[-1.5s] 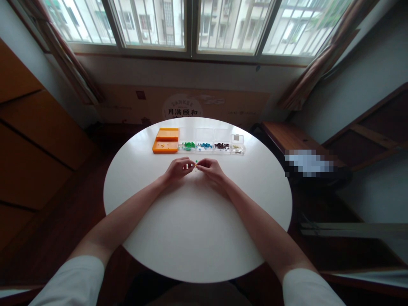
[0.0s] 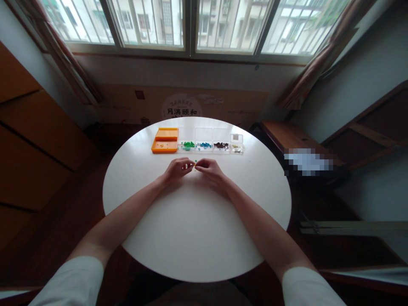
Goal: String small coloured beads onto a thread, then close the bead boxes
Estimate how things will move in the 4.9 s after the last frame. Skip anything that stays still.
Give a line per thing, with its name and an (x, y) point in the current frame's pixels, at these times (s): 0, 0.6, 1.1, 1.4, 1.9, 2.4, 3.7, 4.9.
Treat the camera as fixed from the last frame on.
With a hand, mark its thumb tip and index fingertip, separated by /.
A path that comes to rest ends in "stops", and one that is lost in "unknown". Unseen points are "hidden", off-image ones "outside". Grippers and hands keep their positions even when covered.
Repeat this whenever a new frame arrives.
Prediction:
thin beading thread: (194, 165) (194, 165) (194, 164) (194, 164) (193, 164) (169, 153) (189, 160) (194, 163)
small pale green bead: (195, 166) (195, 166) (195, 165) (195, 164) (200, 160) (191, 151) hidden hidden
left hand: (191, 167)/(194, 166) (192, 167)/(194, 166) (192, 166)/(193, 167) (193, 167)/(193, 167) (192, 165)/(193, 165) (169, 149)/(168, 157) (190, 159)/(188, 166) (194, 164)/(193, 165)
right hand: (195, 168)/(196, 167) (196, 168)/(196, 167) (196, 167)/(196, 166) (196, 166)/(197, 165) (200, 161)/(200, 161) (188, 152)/(190, 151) (201, 165)/(197, 164) (198, 162)/(199, 162)

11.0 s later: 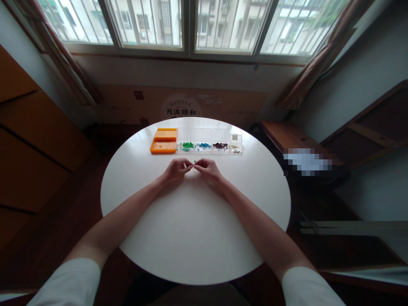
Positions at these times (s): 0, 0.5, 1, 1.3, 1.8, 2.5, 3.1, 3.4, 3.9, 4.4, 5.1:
small dark bead: (194, 166) (195, 162) (221, 141) hidden hidden hidden hidden hidden hidden hidden hidden
right hand: (194, 166)/(195, 166) (195, 163)/(197, 164) (220, 141)/(220, 142) (199, 158)/(197, 158) (197, 160)/(196, 160) (198, 168)/(200, 165) (196, 169)/(198, 167) stops

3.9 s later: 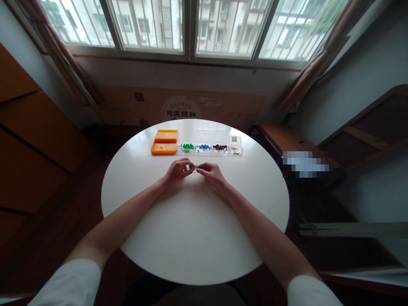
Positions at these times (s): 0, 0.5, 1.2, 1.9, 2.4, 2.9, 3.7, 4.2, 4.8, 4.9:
thin beading thread: (194, 167) (195, 168) (195, 169) (195, 168) (195, 168) (189, 161) (186, 159) (190, 162) (194, 168) (194, 169)
left hand: (194, 169)/(194, 169) (194, 170)/(195, 170) (194, 169)/(195, 170) (195, 170)/(196, 170) (195, 170)/(196, 169) (189, 162)/(188, 163) (187, 159)/(186, 160) (190, 163)/(189, 163) (194, 171)/(195, 170) (194, 171)/(195, 170)
right hand: (196, 170)/(197, 169) (196, 170)/(197, 169) (197, 170)/(198, 169) (197, 170)/(198, 169) (197, 169)/(197, 168) (196, 162)/(198, 163) (193, 168)/(189, 166) (193, 164)/(191, 165) (196, 170)/(196, 169) (196, 170)/(196, 169)

